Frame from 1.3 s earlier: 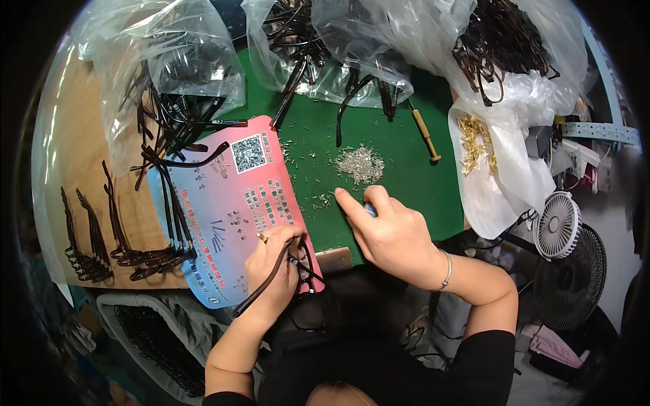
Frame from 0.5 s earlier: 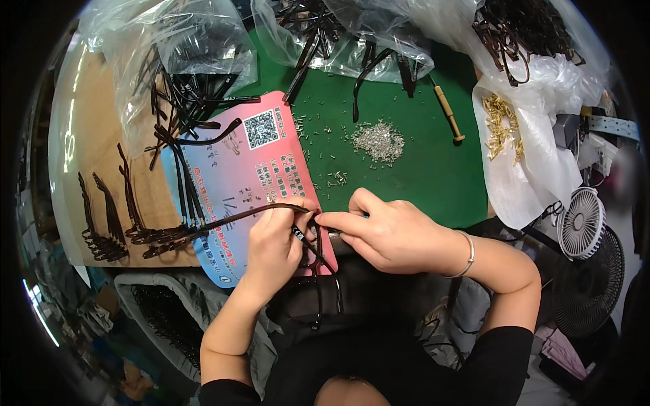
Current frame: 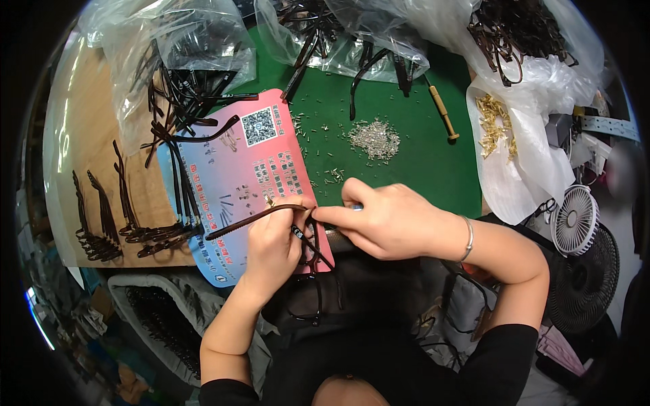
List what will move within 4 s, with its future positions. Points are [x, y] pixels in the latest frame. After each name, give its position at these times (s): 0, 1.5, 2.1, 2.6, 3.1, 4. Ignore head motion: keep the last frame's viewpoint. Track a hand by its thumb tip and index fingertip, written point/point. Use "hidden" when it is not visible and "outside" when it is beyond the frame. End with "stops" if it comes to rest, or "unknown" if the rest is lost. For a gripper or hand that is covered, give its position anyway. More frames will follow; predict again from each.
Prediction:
dark brown eyeglass frame: [314, 252] [291, 203] [297, 197] stops
small blue and brass screwdriver: [356, 207] [387, 196] [383, 190] [369, 190] [379, 201] [349, 234]
left hand: [295, 212]/[307, 202] [277, 234]/[273, 220] [315, 261]/[315, 253] [315, 253]/[307, 250] [309, 253]/[307, 254] [313, 251]/[307, 253]
right hand: [348, 231]/[328, 215] [377, 209]/[359, 182] [378, 206]/[357, 177] [375, 204]/[349, 175] [366, 225]/[343, 200] [349, 253]/[341, 239]

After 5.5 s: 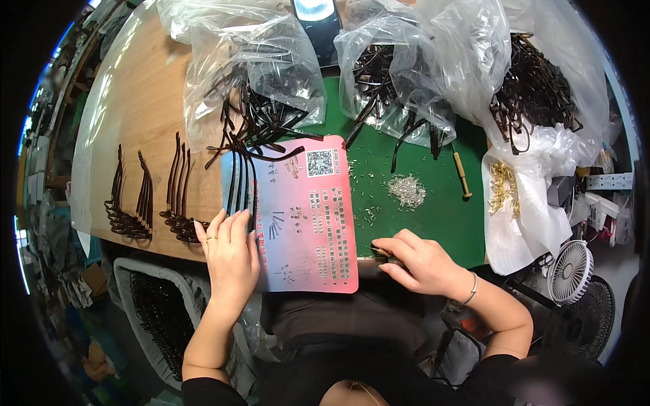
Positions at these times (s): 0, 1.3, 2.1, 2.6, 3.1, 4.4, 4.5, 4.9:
dark brown eyeglass frame: [240, 215] [253, 233] stops
small blue and brass screwdriver: [386, 255] hidden [418, 261] [397, 259] hidden [396, 258] [397, 258] [375, 258]
dark eyeglass temple piece: hidden [347, 250] [386, 276] [372, 286] [360, 251] [357, 246] stops
left hand: [247, 234]/[245, 213] [342, 260]/[352, 237] [378, 282]/[387, 265] [366, 291]/[378, 275] [351, 259]/[359, 241] [353, 254]/[357, 236] stops
right hand: [384, 268]/[379, 245] [499, 194]/[503, 193] [390, 261]/[391, 253] [377, 276]/[377, 267] [414, 247]/[413, 221] [377, 272]/[372, 255] [379, 271]/[374, 254] [375, 263]/[363, 251]

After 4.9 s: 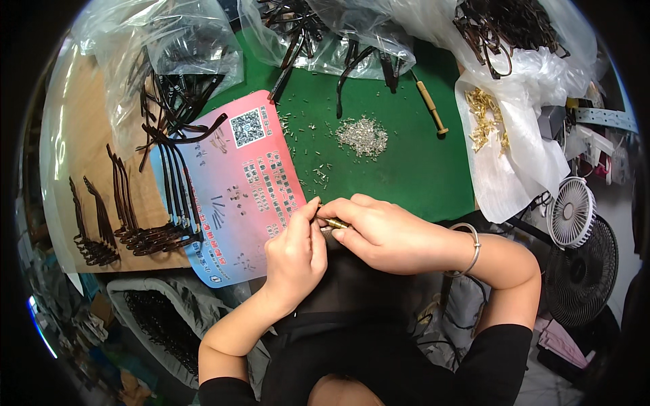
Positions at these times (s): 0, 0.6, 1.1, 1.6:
small blue and brass screwdriver: [340, 224] [365, 212] [385, 203] [478, 135]
dark eyeglass temple piece: [318, 209] [307, 190] hidden hidden
curved dark eyeglass temple arm: [345, 74] [345, 74] [342, 127] [335, 203]
left hand: [313, 221]/[315, 201] [307, 198]/[307, 171] [353, 56]/[356, 47] [328, 214]/[331, 217]
right hand: [340, 232]/[325, 218] [362, 221]/[353, 192] [380, 217]/[373, 190] [473, 140]/[478, 139]

